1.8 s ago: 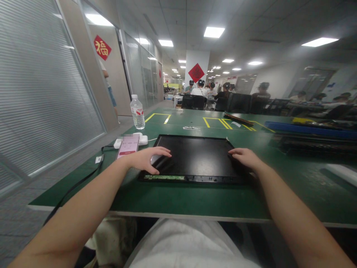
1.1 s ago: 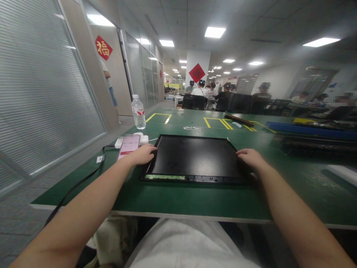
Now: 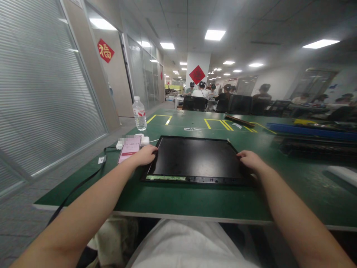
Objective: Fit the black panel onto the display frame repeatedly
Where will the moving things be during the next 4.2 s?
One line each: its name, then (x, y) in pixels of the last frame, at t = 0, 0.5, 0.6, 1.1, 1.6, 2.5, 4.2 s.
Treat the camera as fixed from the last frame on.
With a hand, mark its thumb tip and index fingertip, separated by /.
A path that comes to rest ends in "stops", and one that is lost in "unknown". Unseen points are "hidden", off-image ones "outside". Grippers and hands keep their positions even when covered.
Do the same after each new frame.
thin black rectangular panel: (196, 156) (196, 156) (196, 156) (197, 155) (198, 152) (197, 154) (205, 142)
left hand: (153, 155)/(160, 152) (153, 155)/(160, 152) (153, 155)/(160, 152) (154, 154)/(162, 147) (157, 148)/(159, 140) (163, 151)/(164, 143) (157, 135)/(159, 131)
right hand: (242, 161)/(235, 157) (240, 160)/(236, 157) (240, 160)/(236, 157) (240, 161)/(236, 157) (240, 161)/(237, 157) (242, 161)/(236, 157) (248, 140)/(245, 143)

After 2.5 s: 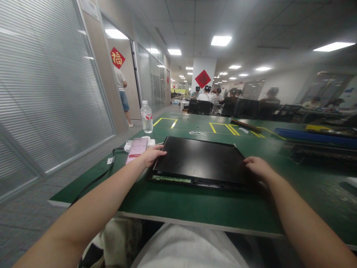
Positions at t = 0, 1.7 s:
thin black rectangular panel: (202, 158) (210, 146)
left hand: (169, 154)/(169, 146) (163, 138)/(165, 135)
right hand: (249, 167)/(242, 163) (256, 146)/(252, 148)

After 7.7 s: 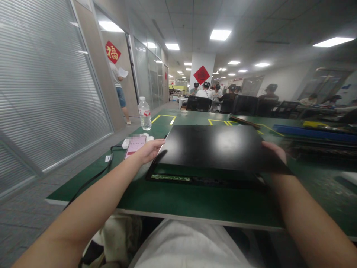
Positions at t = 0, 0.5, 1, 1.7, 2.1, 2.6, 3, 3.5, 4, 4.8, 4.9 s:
thin black rectangular panel: (214, 147) (200, 146) (196, 146) (198, 149) (199, 150) (200, 151) stops
left hand: (167, 144)/(169, 141) (160, 140)/(161, 134) (159, 140)/(160, 134) (164, 143)/(163, 137) (165, 144)/(164, 139) (166, 147)/(165, 141) (167, 148)/(165, 143) (166, 148)/(166, 144) (167, 148)/(165, 144) stops
right hand: (261, 144)/(260, 143) (243, 153)/(236, 156) (244, 152)/(241, 151) (245, 154)/(243, 154) (246, 153)/(245, 154) (246, 154)/(245, 155) (245, 154)/(244, 156) (246, 156)/(243, 155) stops

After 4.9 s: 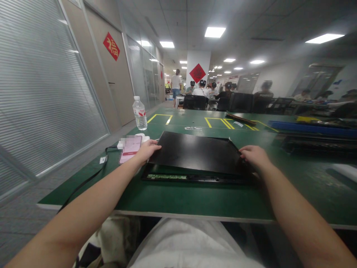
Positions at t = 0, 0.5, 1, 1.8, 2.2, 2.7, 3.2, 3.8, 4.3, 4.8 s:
left hand: (163, 147)/(159, 144) (163, 147)/(159, 145) (162, 147)/(159, 145) (164, 148)/(159, 144) (163, 148)/(159, 144) (163, 147)/(160, 143) (164, 147)/(161, 143) (162, 152)/(161, 151) (162, 154)/(160, 154) (162, 155)/(160, 155)

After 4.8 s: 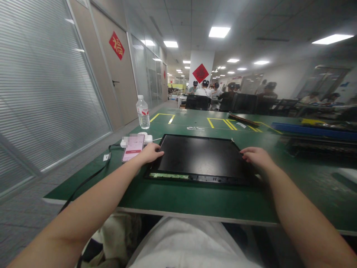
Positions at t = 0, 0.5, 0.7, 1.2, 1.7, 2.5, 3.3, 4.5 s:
left hand: (164, 154)/(162, 154) (165, 154)/(162, 154) (162, 152)/(162, 154) (157, 154)/(163, 155) (157, 153)/(163, 154) (156, 151)/(163, 152) (162, 153)/(165, 150) (163, 173)/(174, 155)

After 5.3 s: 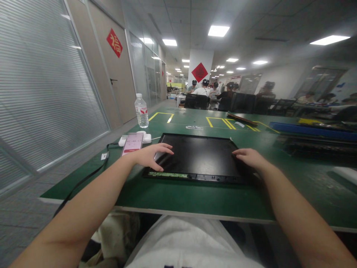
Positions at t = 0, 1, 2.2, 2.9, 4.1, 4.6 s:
left hand: (162, 171)/(173, 155) (156, 150)/(161, 150) (157, 150)/(161, 148) (157, 151)/(162, 148) (159, 148)/(163, 138) (162, 144)/(160, 137)
right hand: (238, 157)/(232, 156) (242, 161)/(237, 156) (244, 161)/(237, 156) stops

